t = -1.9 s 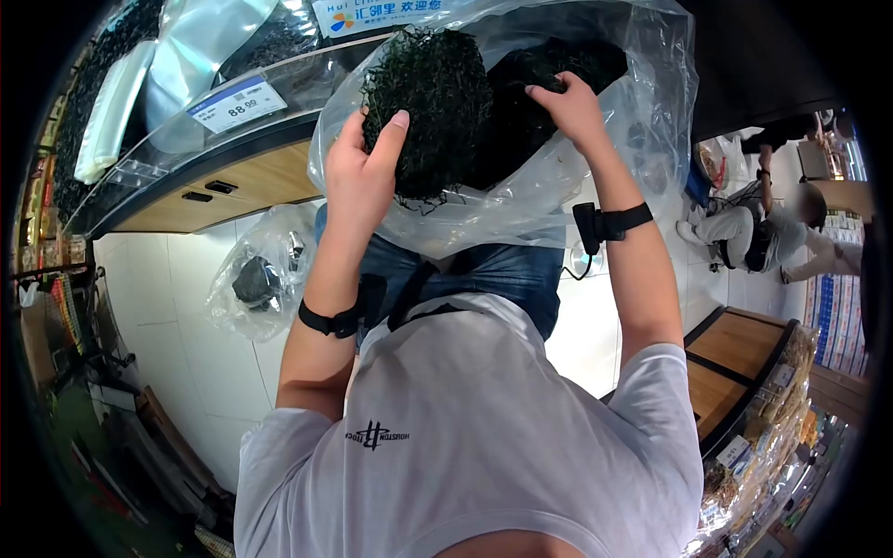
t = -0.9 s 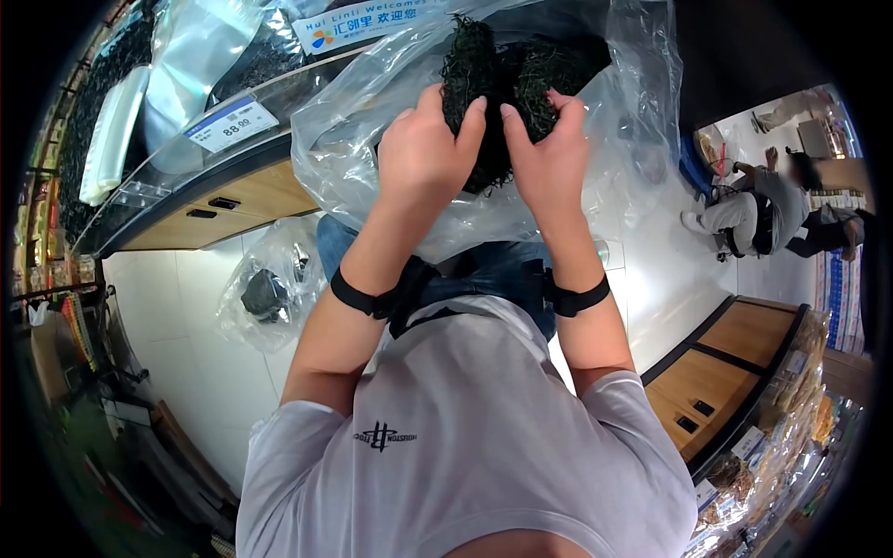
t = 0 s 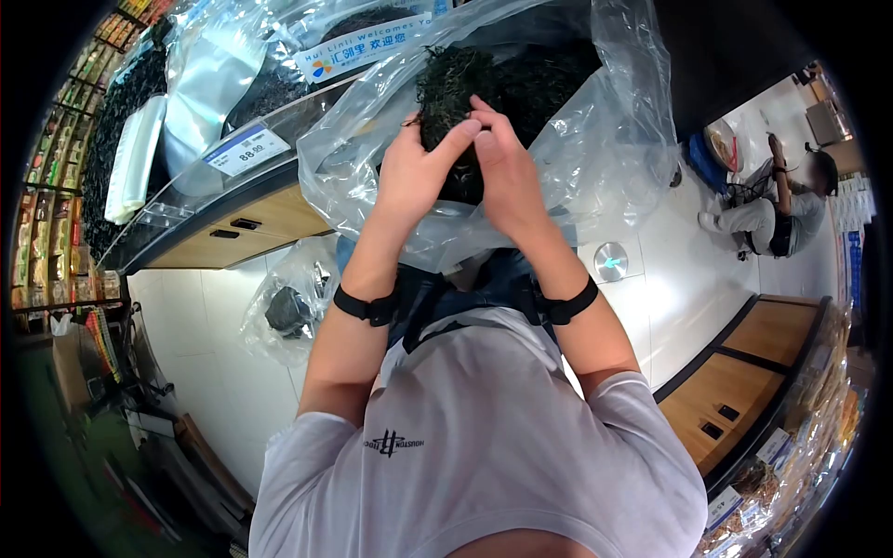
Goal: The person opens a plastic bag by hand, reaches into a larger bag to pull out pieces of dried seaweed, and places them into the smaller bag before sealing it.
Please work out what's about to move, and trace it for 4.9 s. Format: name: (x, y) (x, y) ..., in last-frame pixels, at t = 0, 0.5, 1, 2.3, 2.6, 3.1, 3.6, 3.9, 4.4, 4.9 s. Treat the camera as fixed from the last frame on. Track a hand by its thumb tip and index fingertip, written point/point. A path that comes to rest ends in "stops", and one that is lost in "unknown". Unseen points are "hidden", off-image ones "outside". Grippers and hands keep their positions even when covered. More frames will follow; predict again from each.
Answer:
dried seaweed bundle: (453, 98) (443, 108) (434, 116) (422, 127) (423, 128) (422, 126) (420, 127) stops
left hand: (466, 121)/(446, 118) (442, 138)/(423, 114) (435, 147)/(418, 122) (419, 161)/(406, 136) (421, 165)/(405, 140) (420, 165)/(401, 139) stops
right hand: (481, 127)/(471, 114) (527, 106)/(510, 101) (522, 112)/(531, 93) (519, 118)/(513, 89) (509, 110)/(500, 98) (509, 113)/(519, 90) (497, 127)/(512, 102) (498, 128)/(520, 97) (520, 84)/(542, 71) (540, 55)/(546, 65)

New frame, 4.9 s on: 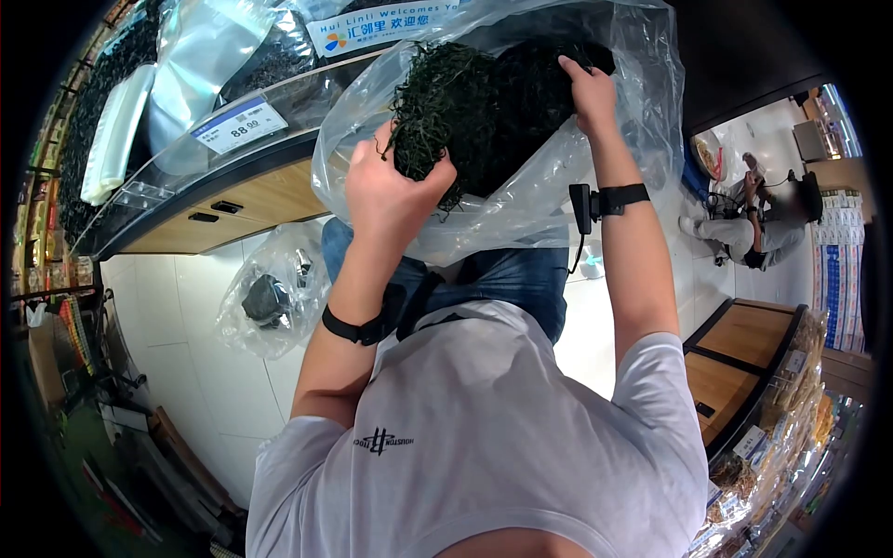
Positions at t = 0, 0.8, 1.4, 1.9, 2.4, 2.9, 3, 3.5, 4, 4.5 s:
dried seaweed bundle: (442, 114) (434, 115) (432, 121) (429, 128) (427, 125) (428, 125) (429, 125) (428, 125) (427, 124) (434, 120)
flat dried seaweed piece: (539, 86) (568, 94) (579, 116) (576, 123) (572, 124) (578, 121) (581, 122) (580, 121) (577, 123) (580, 109)
left hand: (440, 151)/(421, 122) (431, 153)/(415, 128) (423, 167)/(394, 137) (410, 177)/(388, 150) (407, 178)/(387, 148) (416, 176)/(390, 145) (417, 175)/(389, 145) unknown
right hand: (560, 55)/(563, 66) (614, 75)/(611, 76) (639, 133)/(633, 117) (642, 142)/(625, 121) (641, 137)/(623, 120) (647, 138)/(631, 118) (651, 140)/(638, 119) (646, 141)/(643, 114) (646, 136)/(629, 115) (622, 120)/(628, 114)

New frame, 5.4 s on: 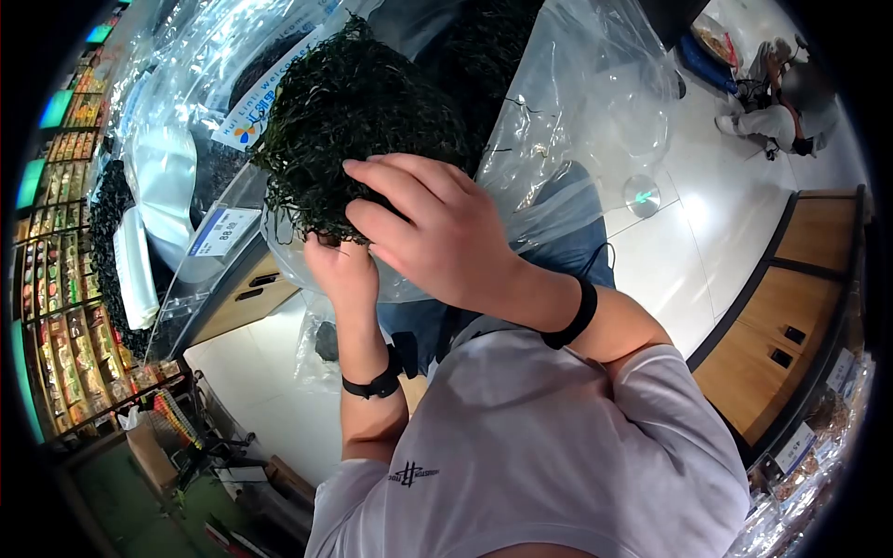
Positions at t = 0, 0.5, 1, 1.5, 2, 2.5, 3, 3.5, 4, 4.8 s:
dried seaweed bundle: (328, 160) (331, 143) hidden hidden hidden hidden hidden hidden hidden hidden
flat dried seaweed piece: (370, 126) (399, 90) (405, 110) (397, 115) (393, 117) (390, 110) (382, 122) (377, 119) (366, 119) (349, 122)
left hand: (349, 205)/(356, 206) (376, 189)/(364, 169) (396, 206)/(387, 188) (394, 208)/(383, 192) (387, 213)/(375, 196) (387, 205)/(374, 191) (388, 211)/(374, 197) (387, 209)/(372, 196) (379, 200)/(365, 186) (357, 207)/(372, 177)
right hand: (373, 227)/(365, 208) (387, 205)/(389, 185) (376, 227)/(387, 206) (384, 231)/(384, 216) (380, 241)/(380, 227) (388, 226)/(383, 208) (378, 256)/(373, 239) (373, 255)/(367, 241) (371, 248)/(360, 222) (380, 227)/(356, 211)

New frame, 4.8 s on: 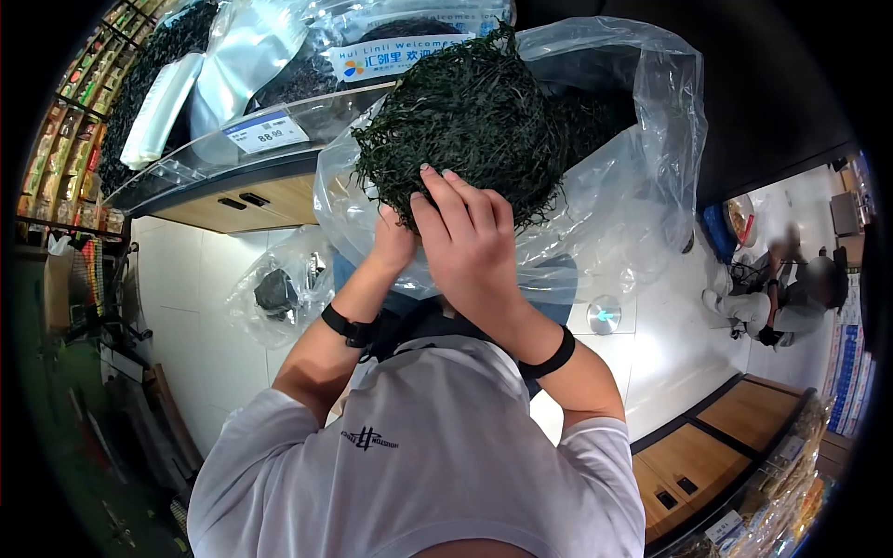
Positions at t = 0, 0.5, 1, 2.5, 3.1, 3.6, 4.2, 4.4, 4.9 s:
dried seaweed bundle: hidden (458, 155) (464, 156) (455, 160) (454, 160) (449, 156) (461, 169) (462, 171) (484, 142)
flat dried seaweed piece: (463, 128) (562, 99) (614, 126) (608, 149) (595, 147) (582, 151) (500, 154) (501, 153) (518, 128)
left hand: (405, 191)/(429, 176) (438, 179)/(438, 152) (438, 178)/(433, 150) (428, 184)/(423, 157) (425, 181)/(425, 161) (422, 175)/(422, 151) (421, 153)/(441, 157) (457, 163)/(456, 143) (468, 197)/(447, 135)
right hand: (430, 218)/(422, 195) (575, 158)/(592, 135) (655, 163)/(662, 151) (651, 190)/(663, 172) (634, 187)/(635, 168) (630, 188)/(622, 171) (567, 172)/(563, 157) (566, 169)/(564, 159) (551, 160)/(571, 134)

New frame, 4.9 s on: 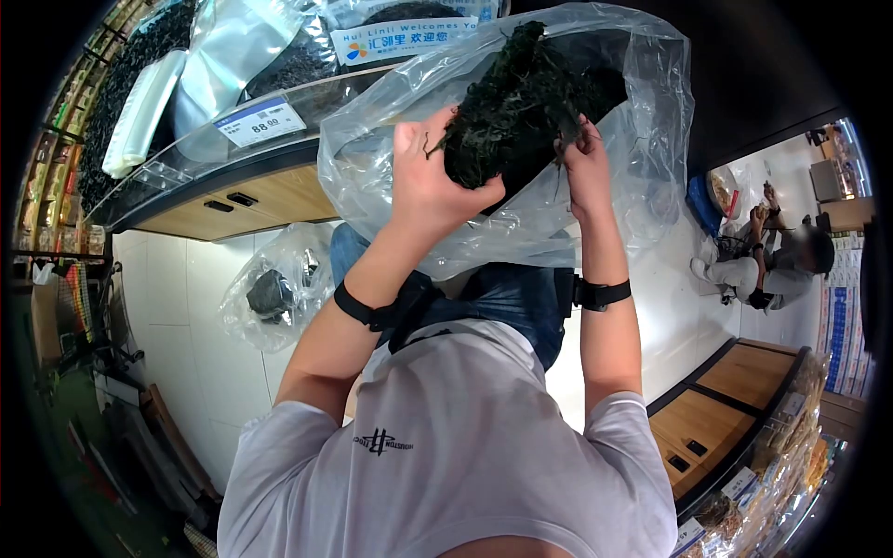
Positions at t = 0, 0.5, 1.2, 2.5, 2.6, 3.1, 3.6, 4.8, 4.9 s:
dried seaweed bundle: (495, 119) (517, 131) (480, 142) (519, 130) (524, 125) (497, 104) (478, 108) (445, 96) (443, 98)
flat dried seaweed piece: (527, 105) (539, 124) (500, 146) (532, 134) (536, 128) (516, 111) (495, 114) (465, 98) (463, 101)
left hand: (489, 169)/(472, 108) (488, 178)/(471, 109) (484, 147)/(454, 103) (499, 143)/(473, 114) (499, 138)/(470, 109) (489, 129)/(453, 101) (470, 136)/(435, 105) (438, 127)/(406, 103) (431, 131)/(403, 108)
right hand: (555, 135)/(571, 111) (555, 153)/(570, 103) (555, 141)/(545, 106) (566, 141)/(567, 120) (572, 134)/(578, 114) (584, 145)/(604, 110) (683, 203)/(701, 208) (678, 134)/(666, 138) (679, 167)/(669, 171)

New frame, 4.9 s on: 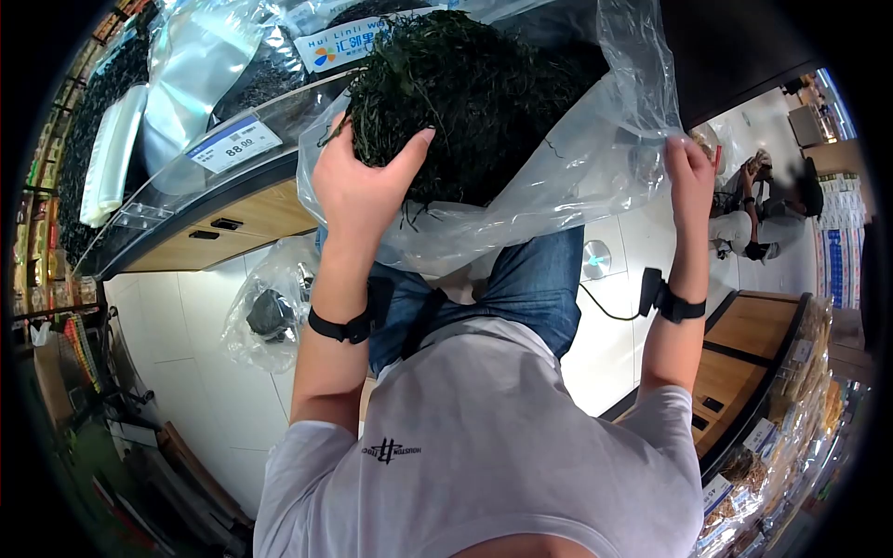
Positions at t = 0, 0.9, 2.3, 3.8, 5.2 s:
dried seaweed bundle: (426, 95) (439, 102) (451, 70) (505, 63) (495, 85)
flat dried seaweed piece: (446, 95) (458, 98) (468, 69) (515, 65) (503, 87)
large clear plastic bag: (505, 139) (513, 126) (512, 133) (530, 138) (530, 138)
left hand: (418, 131)/(384, 110) (443, 144)/(405, 115) (450, 114)/(414, 81) (485, 78)/(454, 60) (475, 86)/(455, 64)
right hand: (670, 136)/(659, 141) (704, 104)/(694, 106) (688, 143)/(700, 154) (558, 100)/(562, 75) (561, 92)/(547, 85)

